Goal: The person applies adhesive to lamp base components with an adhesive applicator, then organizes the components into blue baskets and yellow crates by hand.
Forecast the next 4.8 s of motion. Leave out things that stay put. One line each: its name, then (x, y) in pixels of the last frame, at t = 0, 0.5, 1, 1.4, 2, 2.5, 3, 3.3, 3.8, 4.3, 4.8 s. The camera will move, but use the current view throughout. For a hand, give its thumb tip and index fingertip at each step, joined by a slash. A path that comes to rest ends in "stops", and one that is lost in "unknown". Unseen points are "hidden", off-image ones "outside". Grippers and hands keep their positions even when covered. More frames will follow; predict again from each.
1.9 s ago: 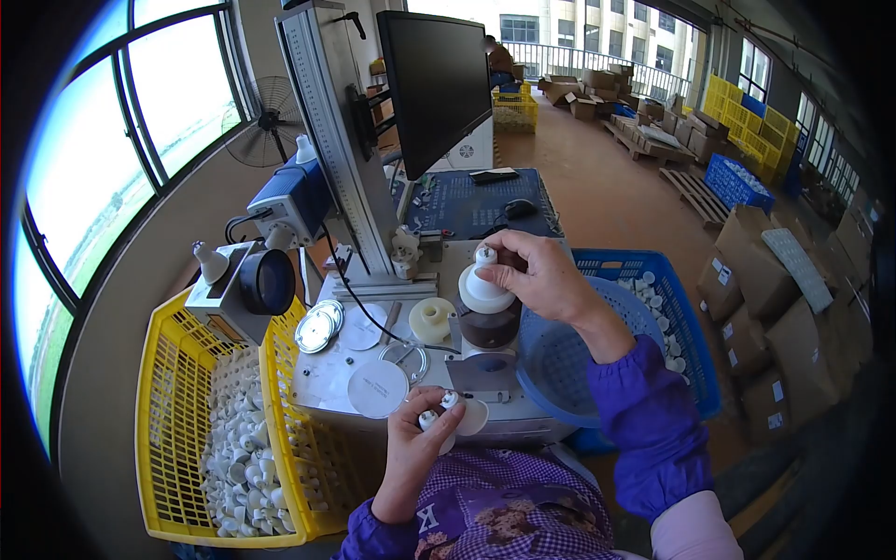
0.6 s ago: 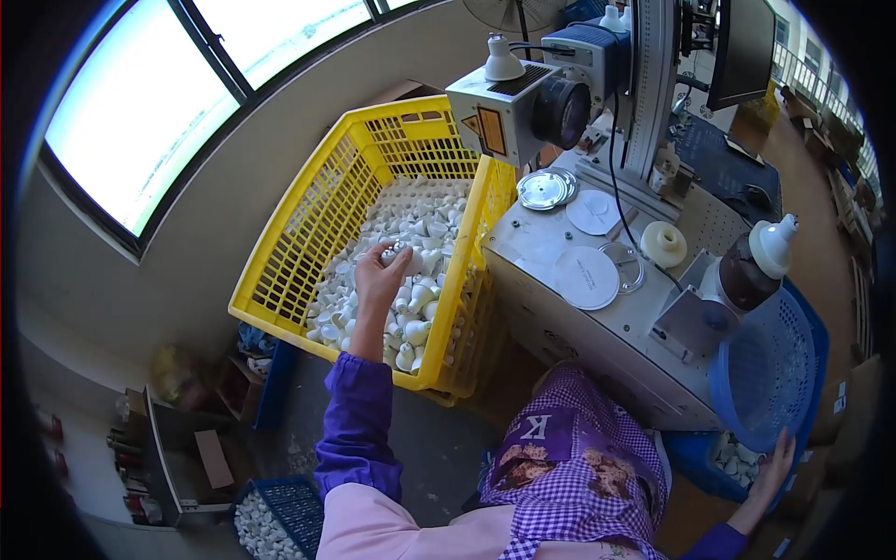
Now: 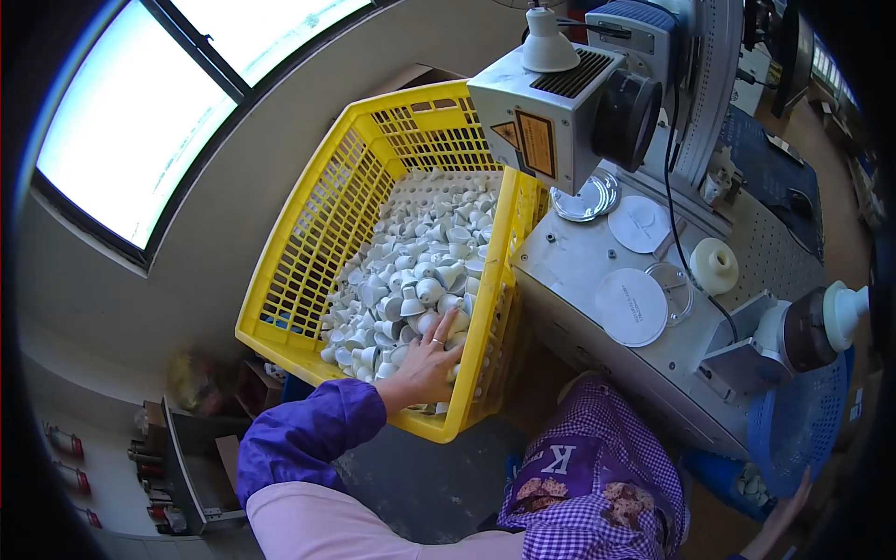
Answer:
light blue round plastic basket: (798, 417) (800, 425) (808, 401) (814, 412) (831, 472) (853, 400) (834, 375) (823, 384) (811, 374) (799, 405) (780, 418)
left hand: (463, 390)/(477, 338) (451, 316)/(463, 292) (443, 281)/(441, 268) (426, 294)/(428, 277) (592, 425)/(609, 373) (821, 416)/(837, 371) (810, 355)/(822, 335) (804, 368)/(801, 354) (788, 353)/(782, 353) (789, 384)/(777, 381) (779, 390)/(766, 378)
right hand: (809, 474)/(810, 464) (809, 479)/(805, 472) (802, 456)/(800, 453) (798, 476)/(797, 470) (799, 515)/(801, 511) unknown

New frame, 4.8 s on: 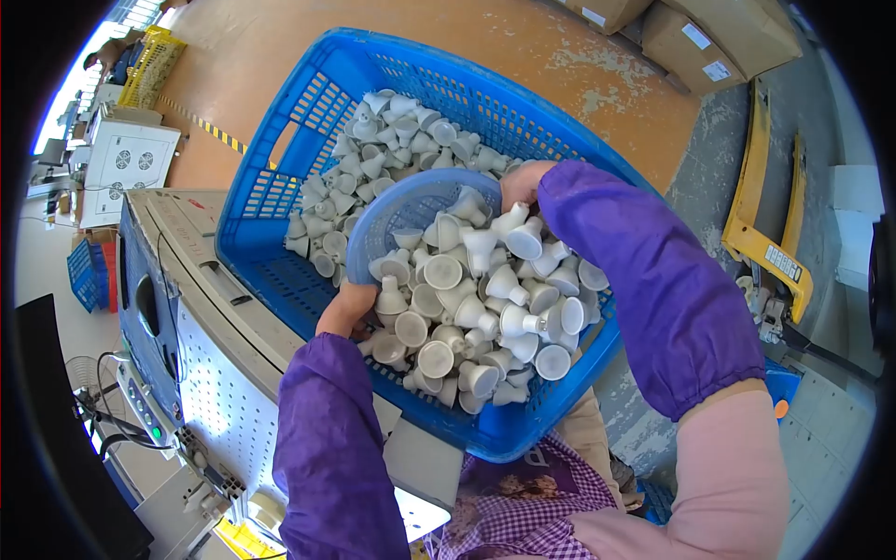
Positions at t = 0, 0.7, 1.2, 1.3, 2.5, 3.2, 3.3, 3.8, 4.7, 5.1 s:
light blue round plastic basket: (437, 245) (436, 239) (437, 232) (437, 233) (427, 217) (420, 220) (420, 220) (420, 220) (422, 227) (400, 279)
white lamp cup: hidden hidden hidden hidden hidden hidden hidden hidden (501, 244) (531, 249)
heap of white lamp cups: (469, 266) (473, 257) (463, 254) (460, 252) (440, 210) (444, 208) (437, 216) (434, 215) (425, 219) (404, 254)
left hand: (385, 276)/(374, 286) (385, 278)/(375, 281) (391, 283)/(384, 288) (391, 283)/(384, 288) (391, 272)/(386, 277) (471, 283)/(484, 226) (530, 313)/(552, 284) (385, 239)/(375, 219) (346, 259)/(340, 244) (234, 332)/(302, 327)
right hand: (509, 227)/(512, 224) (563, 188)/(581, 175) (517, 208)/(525, 219) (499, 211)/(514, 214) (436, 287)/(412, 293) (566, 200)/(591, 202) (541, 208)/(556, 206) (470, 246)/(470, 207) (508, 229)/(511, 215) (531, 228)/(524, 205)

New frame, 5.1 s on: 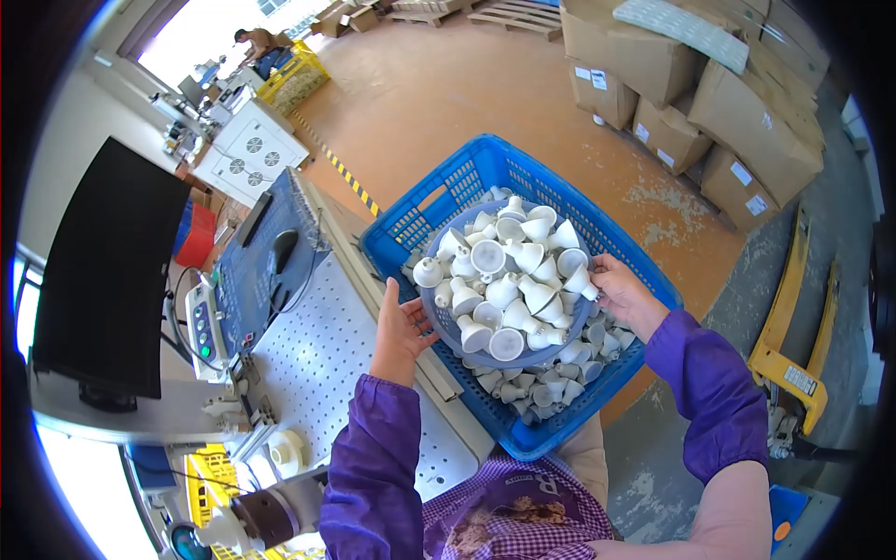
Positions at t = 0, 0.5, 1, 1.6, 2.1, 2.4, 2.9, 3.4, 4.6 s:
light blue round plastic basket: (507, 284) (464, 348) (397, 434) (398, 440) (398, 435) (396, 429) (386, 422) (389, 429) (427, 456)
white lamp cup: (581, 283) (569, 312) (446, 386) (436, 347) (509, 410) (503, 405) (507, 413) stops
heap of white lamp cups: (507, 280) (473, 318) (407, 398) (402, 408) (378, 409) (369, 404) (355, 402) (353, 409) (390, 435)
left hand: (390, 277)/(431, 298) (341, 399)/(376, 403) (339, 518)/(353, 504) (365, 525)/(374, 514) (369, 529)/(381, 519) (364, 527)/(376, 516) (357, 524)/(366, 510) (366, 529)/(376, 519) (483, 527)/(446, 523)
right hand: (583, 275)/(581, 264) (568, 280)/(564, 259) (448, 345)/(438, 325) (427, 322)/(425, 326) (517, 406)/(509, 399) (509, 387)/(499, 390) (509, 394)/(505, 397) (513, 413)/(510, 403) (504, 421)/(498, 416)

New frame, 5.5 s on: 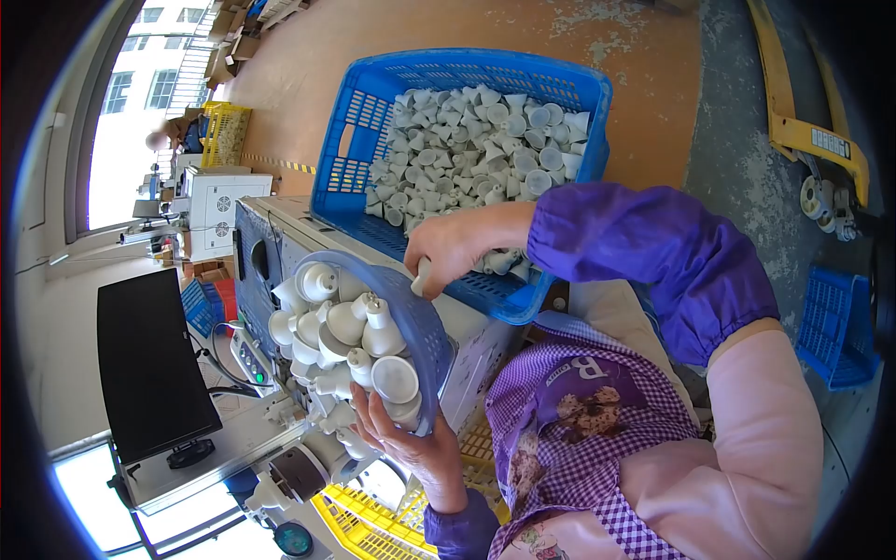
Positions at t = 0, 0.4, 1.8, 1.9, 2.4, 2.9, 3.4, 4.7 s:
white lamp cup: (263, 494) (263, 494) (263, 494) (263, 494) (263, 494) (263, 494) (312, 549) (435, 503)
white lamp cup: (423, 277) (446, 272) (552, 291) (540, 303) (491, 383) (447, 431) (377, 442) (273, 418)
left hand: (426, 402)/(373, 394) (428, 409)/(373, 395) (440, 430)/(367, 417) (429, 449)/(377, 450) (468, 482)/(450, 477) (293, 533)/(277, 533) (303, 557)/(296, 545) (418, 510)/(421, 502)
right hand: (430, 302)/(432, 288) (445, 301)/(439, 295) (519, 323)/(503, 313) (501, 352)/(486, 333) (439, 475)/(417, 449) (397, 524)/(383, 498) (346, 545)/(333, 523) (266, 510)/(256, 484)

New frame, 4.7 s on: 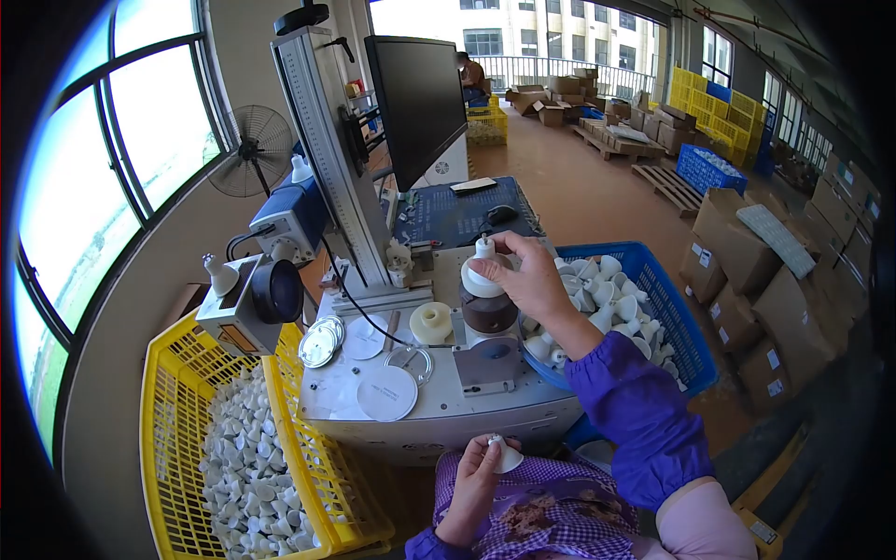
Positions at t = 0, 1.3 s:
white lamp cup: (504, 454) (539, 485)
white lamp cup: (484, 262) (454, 262)
left hand: (494, 443)/(502, 439) (542, 471)/(546, 472)
right hand: (470, 263)/(484, 249) (686, 386)/(693, 389)

